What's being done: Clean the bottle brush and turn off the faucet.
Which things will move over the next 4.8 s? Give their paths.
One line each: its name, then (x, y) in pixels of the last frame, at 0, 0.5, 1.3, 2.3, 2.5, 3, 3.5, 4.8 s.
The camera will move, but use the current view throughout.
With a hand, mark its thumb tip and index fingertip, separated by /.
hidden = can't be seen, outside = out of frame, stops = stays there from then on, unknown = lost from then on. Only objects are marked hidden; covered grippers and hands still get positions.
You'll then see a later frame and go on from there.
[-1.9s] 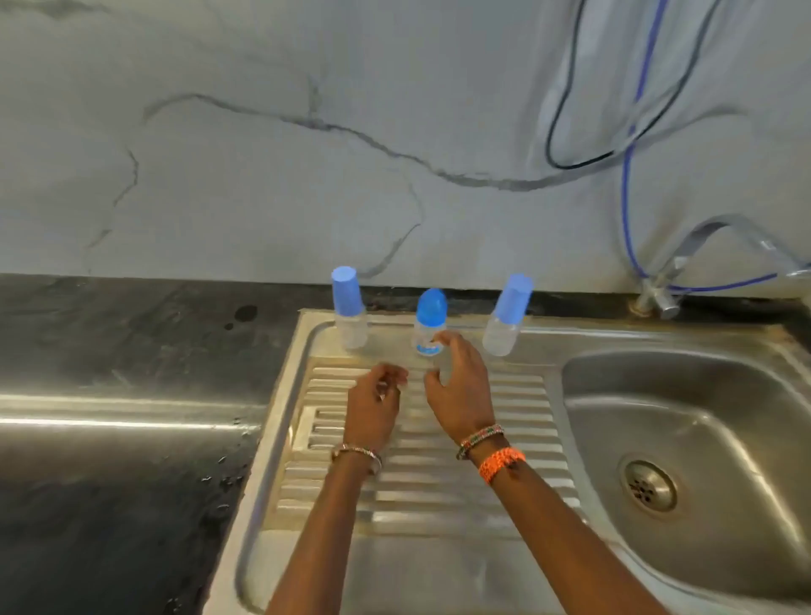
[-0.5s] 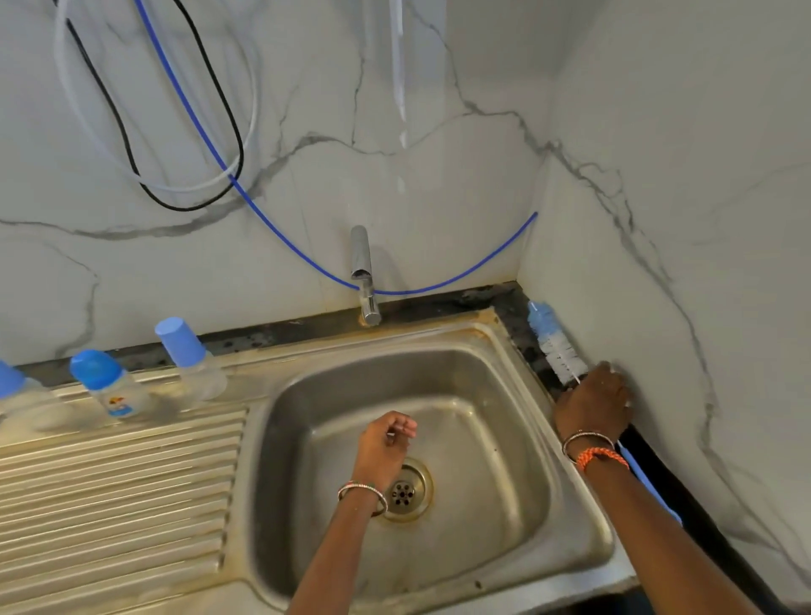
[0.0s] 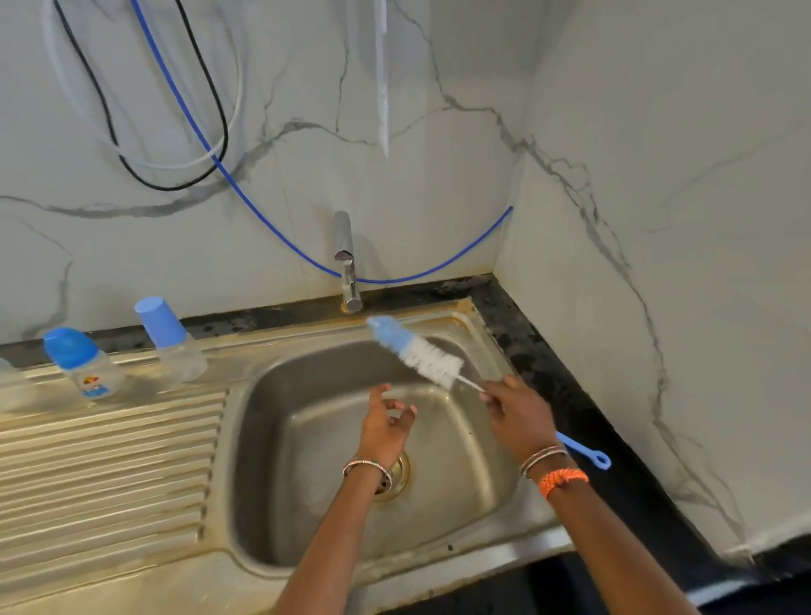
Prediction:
blue and white bottle brush: (441, 368) (356, 360) (340, 340) (367, 353) (373, 339) (359, 333) (390, 338) (440, 354)
left hand: (412, 408)/(395, 387) (340, 394)/(299, 361) (295, 360)/(298, 336) (333, 352)/(319, 312) (317, 359)/(308, 357) (349, 325)/(354, 322) (372, 331)/(373, 326) (377, 325)/(375, 327)
right hand: (487, 400)/(479, 390) (417, 363)/(394, 355) (383, 336)/(375, 336) (370, 339)/(367, 347) (373, 327)/(374, 332) (355, 321)/(352, 324) (392, 328)/(389, 333) (444, 349)/(443, 356)

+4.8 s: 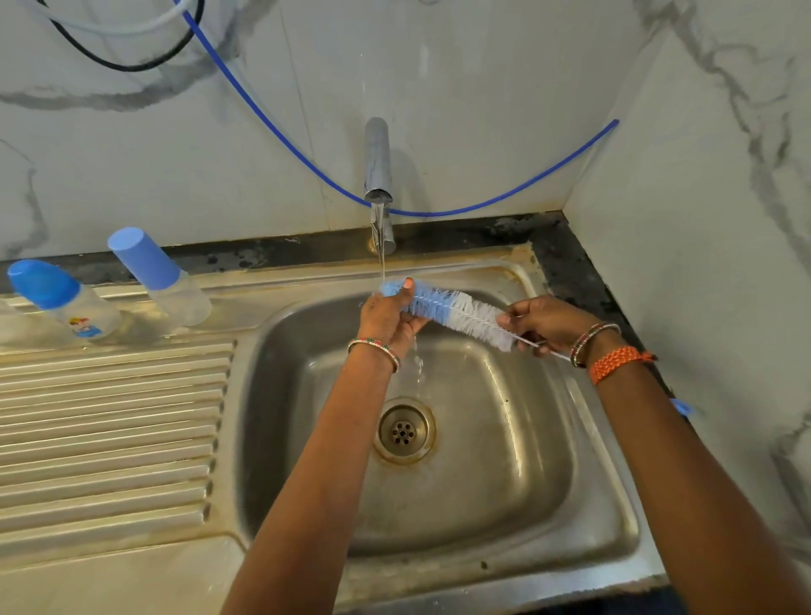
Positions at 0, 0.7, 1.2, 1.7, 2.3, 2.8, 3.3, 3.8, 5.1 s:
blue and white bottle brush: (492, 327) (451, 304) (385, 292) (358, 281) (283, 293) (204, 370) (386, 297) (364, 275) (394, 359)
left hand: (416, 284)/(412, 283) (372, 272)/(371, 261) (352, 268)/(351, 254) (334, 266)/(325, 257) (281, 285)/(248, 284) (198, 361)/(166, 377) (382, 287)/(367, 279) (347, 265)/(342, 261) (320, 292)/(341, 302)
right hand: (497, 321)/(494, 327) (456, 291)/(451, 291) (385, 284)/(386, 276) (367, 285)/(369, 278) (342, 290)/(344, 288) (358, 300)/(347, 294) (379, 309)/(375, 304) (372, 257)/(370, 275) (370, 215)/(393, 234)

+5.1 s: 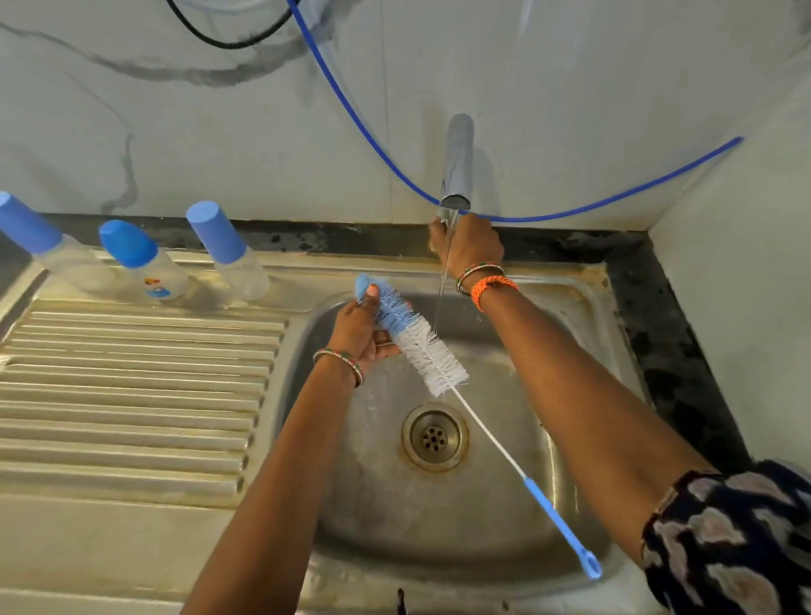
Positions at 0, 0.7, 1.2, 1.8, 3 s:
blue and white bottle brush: (438, 368) (451, 305) (503, 400) (544, 352) (405, 243)
left hand: (374, 288)/(393, 300) (317, 292)/(351, 292) (326, 358)/(359, 345) (358, 356)/(374, 351) (411, 306)/(406, 245)
right hand: (436, 215)/(456, 237) (529, 363)/(493, 320) (549, 464)/(528, 427) (586, 457)/(562, 415) (454, 256)/(455, 254)

